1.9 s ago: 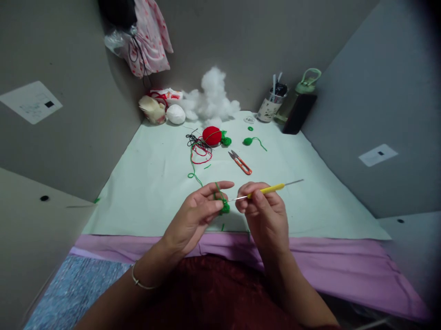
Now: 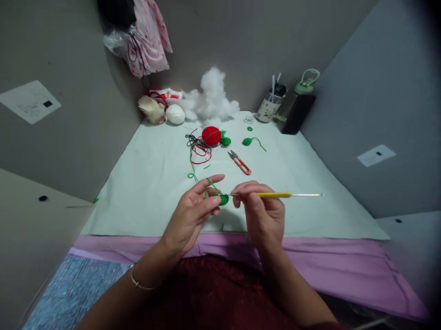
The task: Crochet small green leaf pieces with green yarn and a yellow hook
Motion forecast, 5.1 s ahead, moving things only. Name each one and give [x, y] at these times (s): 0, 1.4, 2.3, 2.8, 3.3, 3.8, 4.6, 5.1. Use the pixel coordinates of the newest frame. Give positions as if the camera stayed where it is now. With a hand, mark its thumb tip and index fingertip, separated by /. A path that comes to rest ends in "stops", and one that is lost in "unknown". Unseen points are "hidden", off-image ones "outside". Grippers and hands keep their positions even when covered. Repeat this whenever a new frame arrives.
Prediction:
yellow crochet hook: [270, 195] [272, 208] [259, 233] [263, 198] [267, 196] [262, 194] [268, 218] [267, 196]
right hand: [247, 192]/[237, 193] [244, 202]/[234, 199] [230, 210]/[222, 203] [241, 192]/[231, 191] [245, 193]/[236, 192] [241, 191]/[232, 191] [237, 208]/[226, 204] [246, 192]/[235, 192]

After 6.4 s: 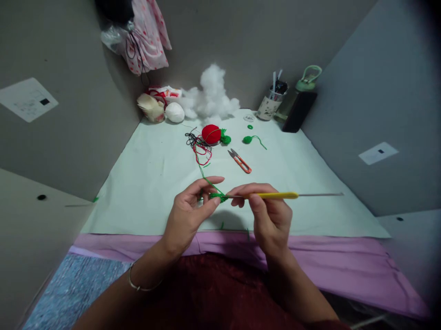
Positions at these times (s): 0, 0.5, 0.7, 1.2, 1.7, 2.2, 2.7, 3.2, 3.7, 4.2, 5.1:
yellow crochet hook: [273, 195] [277, 206] [265, 197] [269, 190] [264, 184] [274, 216] [265, 227] [264, 202] [266, 193] [266, 184] [269, 192]
right hand: [249, 194]/[237, 193] [247, 198]/[235, 193] [243, 191]/[232, 190] [248, 189]/[239, 188] [249, 185]/[237, 188] [246, 206]/[234, 199] [231, 209]/[223, 201] [238, 197]/[228, 191] [244, 191]/[235, 190] [251, 184]/[239, 188] [248, 191]/[237, 190]

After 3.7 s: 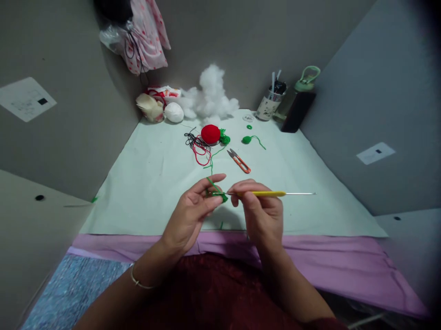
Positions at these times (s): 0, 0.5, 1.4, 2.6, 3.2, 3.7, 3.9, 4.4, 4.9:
yellow crochet hook: [266, 193] [265, 184] [269, 193] [267, 187] [274, 206] [270, 193] [264, 198] [272, 194] [264, 186]
right hand: [244, 191]/[235, 190] [251, 185]/[238, 188] [247, 191]/[237, 190] [252, 187]/[240, 190] [244, 199]/[234, 195] [251, 190]/[241, 192] [242, 193]/[232, 193] [246, 192]/[237, 189] [249, 186]/[239, 190]

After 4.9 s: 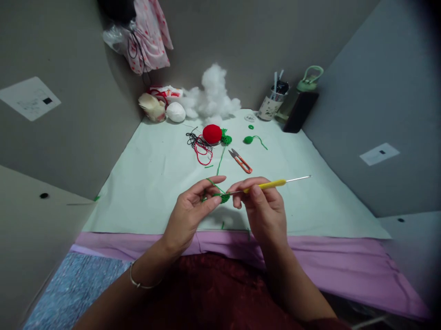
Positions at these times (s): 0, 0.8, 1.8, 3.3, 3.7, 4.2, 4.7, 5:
yellow crochet hook: [266, 185] [273, 193] [269, 194] [256, 221] [266, 189] [272, 193] [272, 215] [265, 197]
green crochet leaf piece: [223, 197] [219, 196] [227, 208] [220, 198] [225, 197] [218, 198] [220, 197] [224, 199]
left hand: [222, 196]/[225, 179] [221, 192]/[219, 172] [227, 211]/[235, 188] [221, 190]/[224, 175] [223, 196]/[227, 179] [220, 200]/[224, 181] [221, 192]/[223, 178] [227, 199]/[226, 179]
right hand: [251, 185]/[240, 189] [250, 192]/[238, 191] [255, 193]/[243, 197] [235, 202]/[226, 194] [243, 188]/[235, 187] [251, 191]/[238, 193] [243, 203]/[232, 197] [242, 193]/[232, 191]

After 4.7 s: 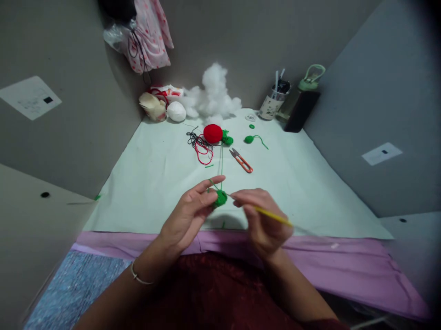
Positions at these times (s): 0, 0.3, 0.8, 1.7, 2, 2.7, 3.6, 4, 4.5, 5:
yellow crochet hook: [272, 215] [266, 198] [263, 190] [269, 187] [249, 236] [245, 233] [269, 191] [271, 213] [263, 191] [269, 190]
small green yarn bundle: [227, 138] [227, 138] [225, 141] [221, 153] stops
left hand: [221, 193]/[224, 178] [227, 199]/[226, 179] [224, 196]/[225, 180] [222, 201]/[220, 175] [226, 198]/[220, 171] [225, 196]/[226, 176] [223, 199]/[224, 180] [220, 193]/[220, 175] [227, 200]/[223, 174] [225, 200]/[220, 171]
right hand: [243, 203]/[232, 197] [242, 193]/[232, 191] [245, 189]/[235, 189] [254, 187]/[242, 191] [228, 210]/[218, 204] [229, 207]/[222, 199] [251, 191]/[239, 194] [242, 201]/[233, 195] [242, 191]/[236, 191] [249, 192]/[241, 194]

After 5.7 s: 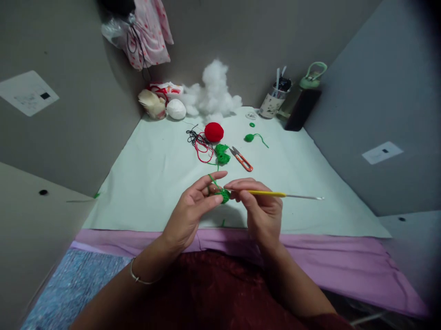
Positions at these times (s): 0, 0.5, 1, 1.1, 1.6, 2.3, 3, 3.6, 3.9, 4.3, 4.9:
yellow crochet hook: [266, 193] [274, 194] [268, 184] [270, 188] [267, 206] [240, 232] [267, 190] [278, 191] [275, 192] [274, 192] [267, 191]
green crochet leaf piece: [224, 195] [218, 192] [223, 197] [220, 196] [217, 192] [223, 194] [224, 196] [223, 197] [223, 198] [223, 199] [230, 202]
left hand: [225, 193]/[225, 171] [222, 190]/[224, 175] [223, 196]/[225, 178] [223, 196]/[224, 178] [221, 193]/[216, 170] [226, 196]/[223, 174] [227, 198]/[226, 175] [223, 193]/[223, 186] [223, 194]/[222, 191] [224, 194]/[223, 191] [230, 201]/[222, 167]
right hand: [242, 189]/[234, 188] [246, 192]/[239, 189] [251, 184]/[240, 188] [249, 188]/[239, 190] [238, 200]/[229, 198] [226, 206]/[218, 199] [244, 189]/[235, 188] [256, 187]/[246, 187] [252, 188]/[242, 189] [251, 188]/[242, 189] [244, 190]/[237, 190]

